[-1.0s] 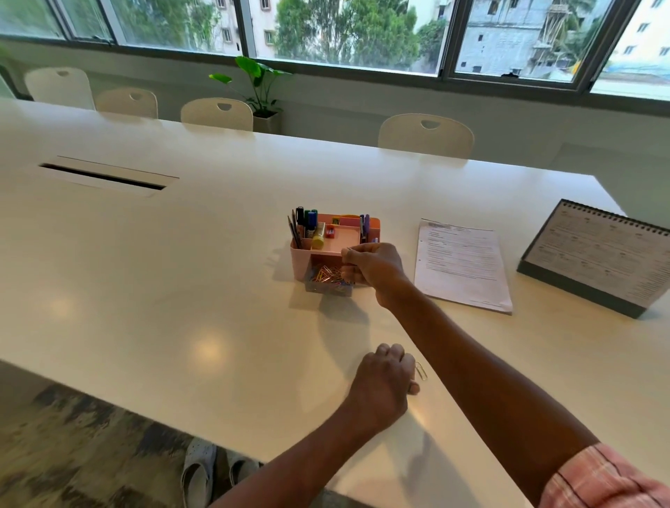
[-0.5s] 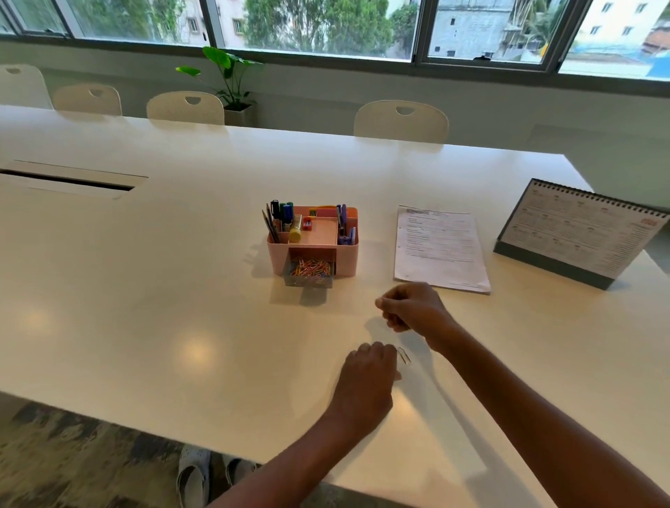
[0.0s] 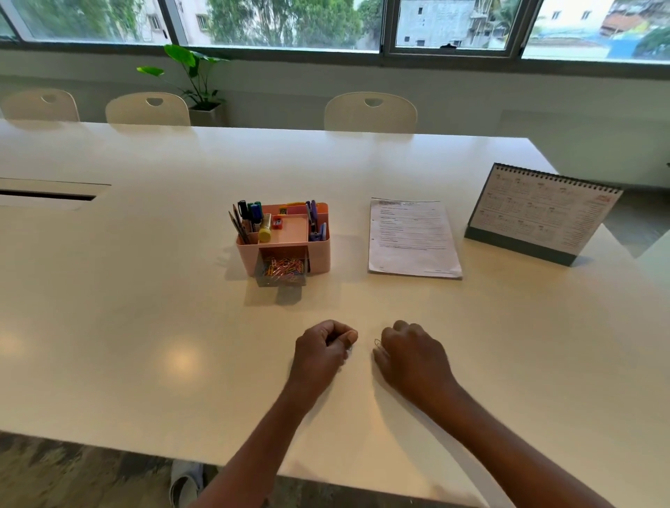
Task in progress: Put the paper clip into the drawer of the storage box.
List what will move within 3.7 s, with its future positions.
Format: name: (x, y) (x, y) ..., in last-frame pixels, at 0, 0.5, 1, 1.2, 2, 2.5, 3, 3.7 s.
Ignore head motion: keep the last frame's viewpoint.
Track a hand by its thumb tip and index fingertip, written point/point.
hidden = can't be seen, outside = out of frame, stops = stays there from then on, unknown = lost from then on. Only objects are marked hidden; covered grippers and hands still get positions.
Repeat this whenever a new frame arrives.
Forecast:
small clear drawer of paper clips: (283, 270) (283, 270) (283, 270) (283, 270) (283, 270) (284, 266) (285, 258) (285, 254)
paper clip: (377, 342) (356, 327) (334, 311) (310, 280) hidden hidden hidden hidden
paper clip: hidden (354, 346) (330, 305) (305, 275) hidden hidden hidden hidden
left hand: (353, 335)/(354, 338) (356, 335)/(355, 336) (325, 310)/(328, 304) (299, 284)/(301, 273) (271, 293)/(276, 282) (280, 286)/(275, 275) (284, 279)/(269, 255) (294, 282)/(279, 263)
right hand: (377, 344)/(387, 345) (394, 363)/(390, 361) (337, 304)/(337, 310) (314, 277)/(312, 280) (308, 290)/(302, 284) (305, 298)/(296, 273) (310, 290)/(303, 253) (310, 292)/(311, 254)

